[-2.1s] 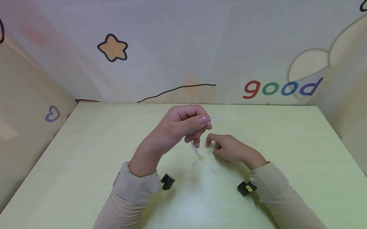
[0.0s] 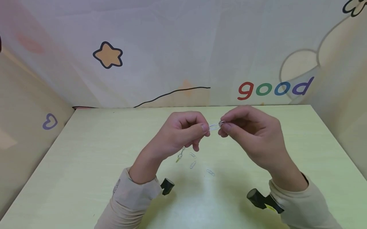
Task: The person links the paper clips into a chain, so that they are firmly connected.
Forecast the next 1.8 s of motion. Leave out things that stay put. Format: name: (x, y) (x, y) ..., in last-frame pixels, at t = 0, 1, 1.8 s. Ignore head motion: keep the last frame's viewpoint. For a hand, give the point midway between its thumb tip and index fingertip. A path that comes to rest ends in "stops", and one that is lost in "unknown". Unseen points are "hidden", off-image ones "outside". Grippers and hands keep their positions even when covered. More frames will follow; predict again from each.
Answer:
paper clip chain: (182, 150) (185, 147) (200, 154)
white paper clip: (221, 123) (218, 126) (218, 139)
left hand: (206, 132) (201, 127) (211, 142)
right hand: (223, 125) (220, 126) (221, 134)

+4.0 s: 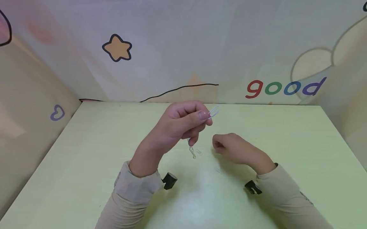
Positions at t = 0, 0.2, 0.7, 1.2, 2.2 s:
paper clip chain: (191, 148) (186, 145) (194, 146) (196, 148) (212, 146)
white paper clip: (214, 111) (216, 113) (219, 123) (221, 125) (225, 132)
white paper clip: (215, 146) (216, 143) (224, 126) (226, 125) (231, 125)
left hand: (206, 121) (208, 121) (213, 127) (214, 129) (224, 132)
right hand: (218, 146) (217, 139) (229, 124) (234, 124) (241, 124)

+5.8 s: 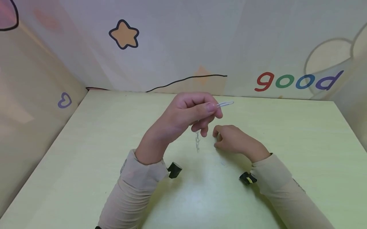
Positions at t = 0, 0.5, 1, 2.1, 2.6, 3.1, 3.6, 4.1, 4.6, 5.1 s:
paper clip chain: (197, 137) (190, 137) (202, 140) (200, 140) (193, 139) (200, 140) (199, 141) (197, 139) (199, 140) (205, 141)
white paper clip: (226, 104) (226, 103) (230, 106) (228, 106) (226, 106) (227, 107) (224, 105) (228, 107) (229, 107) (231, 110)
white paper clip: (216, 141) hidden hidden hidden hidden hidden hidden (240, 121) (245, 115) (248, 110)
left hand: (215, 114) (215, 113) (218, 116) (217, 115) (217, 115) (217, 116) (214, 114) (218, 115) (220, 116) (223, 117)
right hand: (214, 139) (223, 139) (224, 139) (228, 137) (226, 134) (227, 135) (229, 140) (238, 121) (245, 111) (246, 107)

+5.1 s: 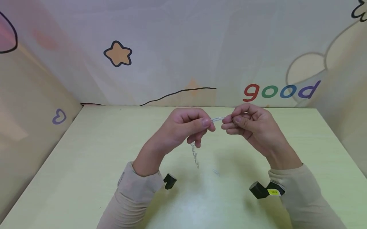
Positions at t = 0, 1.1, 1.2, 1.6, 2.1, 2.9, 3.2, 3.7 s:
paper clip chain: (194, 149) (196, 152) (198, 153) (195, 152) (197, 150) (191, 149) (206, 147) (197, 155)
white paper clip: (217, 119) (227, 124) (228, 124) (224, 127) (222, 124) (219, 124) (223, 129) hidden
white paper clip: (234, 118) (237, 119) (234, 121) (228, 124) (224, 123) (230, 122) (232, 126) (224, 133)
left hand: (209, 126) (220, 132) (220, 133) (219, 133) (218, 129) (213, 130) (223, 135) (218, 138)
right hand: (231, 116) (238, 117) (237, 118) (230, 121) (224, 120) (231, 117) (236, 120) (229, 127)

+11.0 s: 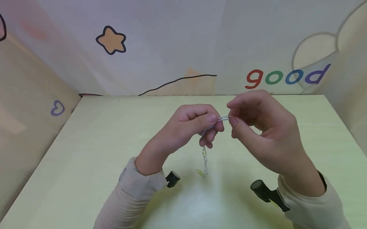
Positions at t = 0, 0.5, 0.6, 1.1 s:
paper clip chain: (204, 149) (187, 140) (187, 139) (187, 124)
white paper clip: (224, 118) (209, 98) (208, 95) (190, 84)
left hand: (217, 124) (204, 110) (202, 108) (188, 99)
right hand: (230, 113) (195, 143) (191, 150) (205, 135)

